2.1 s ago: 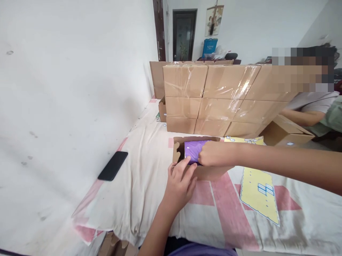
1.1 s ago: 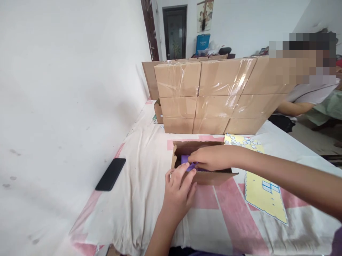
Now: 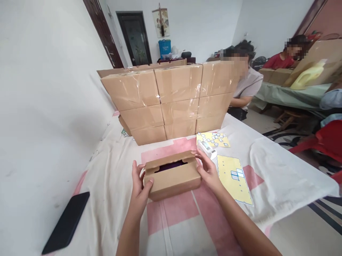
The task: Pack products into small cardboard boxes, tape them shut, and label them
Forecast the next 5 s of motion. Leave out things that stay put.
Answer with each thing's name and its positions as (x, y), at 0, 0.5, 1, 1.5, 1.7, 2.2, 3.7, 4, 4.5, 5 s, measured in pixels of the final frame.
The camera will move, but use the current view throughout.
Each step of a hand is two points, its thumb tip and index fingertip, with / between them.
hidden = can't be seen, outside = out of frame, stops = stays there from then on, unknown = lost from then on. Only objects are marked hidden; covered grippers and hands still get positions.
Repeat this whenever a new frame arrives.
left hand: (148, 177)/(139, 161) (174, 186)/(171, 168) (174, 185)/(171, 166) (174, 186)/(170, 168) stops
right hand: (197, 164)/(195, 151) (202, 165)/(192, 162) (211, 147)/(212, 149) (208, 147)/(210, 148) (211, 149)/(213, 148) (217, 153)/(216, 151) (213, 155)/(219, 160) (215, 154)/(219, 160) (214, 154)/(220, 157) (214, 157)/(218, 159)

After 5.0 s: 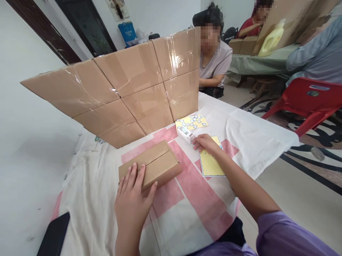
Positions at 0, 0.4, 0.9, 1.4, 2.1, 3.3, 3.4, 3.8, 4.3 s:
right hand: (192, 140)/(196, 141) (195, 141)/(203, 145) (198, 136)/(200, 135) (193, 138)/(197, 141) (191, 135)/(195, 141) (192, 137)/(198, 142) (191, 137)/(198, 141) (192, 138)/(194, 141) (194, 141)/(199, 142)

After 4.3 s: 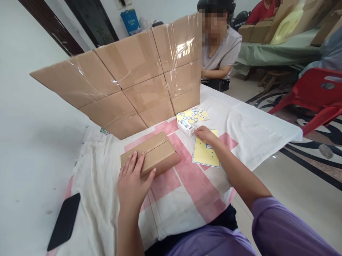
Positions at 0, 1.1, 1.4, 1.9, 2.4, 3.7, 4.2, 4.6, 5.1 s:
small brown cardboard box: (151, 155) (141, 169) (127, 172) (136, 164) (146, 160) (142, 161) (143, 160) stops
strip of clear tape: hidden hidden (133, 169) (139, 158) (140, 165) (138, 157) (135, 152) (138, 153) (138, 154)
left hand: (151, 168)/(143, 154) (138, 170)/(138, 155) (137, 173)/(136, 168) (141, 164)/(147, 170) (141, 166)/(145, 174) (135, 157)/(138, 163) (136, 158)/(140, 158) (138, 157)/(142, 158) (138, 159)/(131, 152)
right hand: (193, 134)/(198, 135) (142, 163)/(141, 160) (131, 173)/(130, 174) (134, 147)/(146, 154) (143, 147)/(141, 149) (141, 158)/(134, 158) (133, 144)/(135, 149) (140, 150)/(130, 150) (135, 147)/(138, 152)

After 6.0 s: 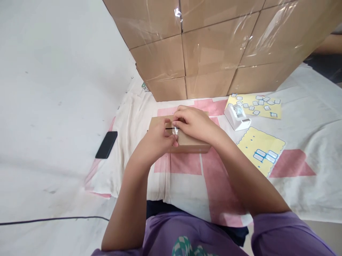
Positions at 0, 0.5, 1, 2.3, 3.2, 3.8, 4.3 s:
left hand: (176, 137)/(173, 122) (172, 141)/(173, 126) (176, 138)/(164, 125) (173, 137)/(171, 129) (172, 140)/(174, 132) (171, 144)/(172, 138) (191, 167)/(191, 171)
right hand: (176, 121)/(178, 128) (176, 122)/(176, 130) (174, 122)/(177, 130) (175, 123)/(177, 129) (173, 121)/(178, 123) (228, 92)/(235, 97) (260, 103)/(256, 101)

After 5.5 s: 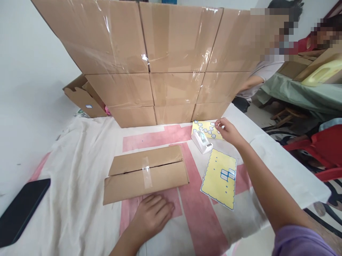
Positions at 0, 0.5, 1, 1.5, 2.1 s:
small blue-edged label: (217, 125) (184, 172) (180, 182) stops
left hand: (170, 208)/(172, 211) (131, 182)/(135, 165) (131, 185)/(136, 167) stops
right hand: (217, 126)/(216, 127) (185, 176)/(187, 174) (183, 183)/(187, 184) stops

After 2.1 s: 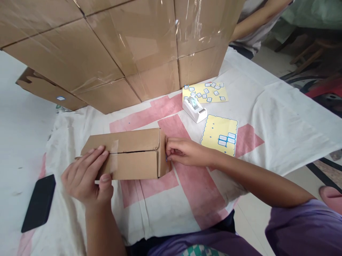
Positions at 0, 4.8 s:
small brown cardboard box: (50, 90) (6, 99)
left hand: (104, 173)/(108, 153) (21, 126)/(29, 124)
right hand: (170, 158)/(172, 157) (26, 128)/(24, 117)

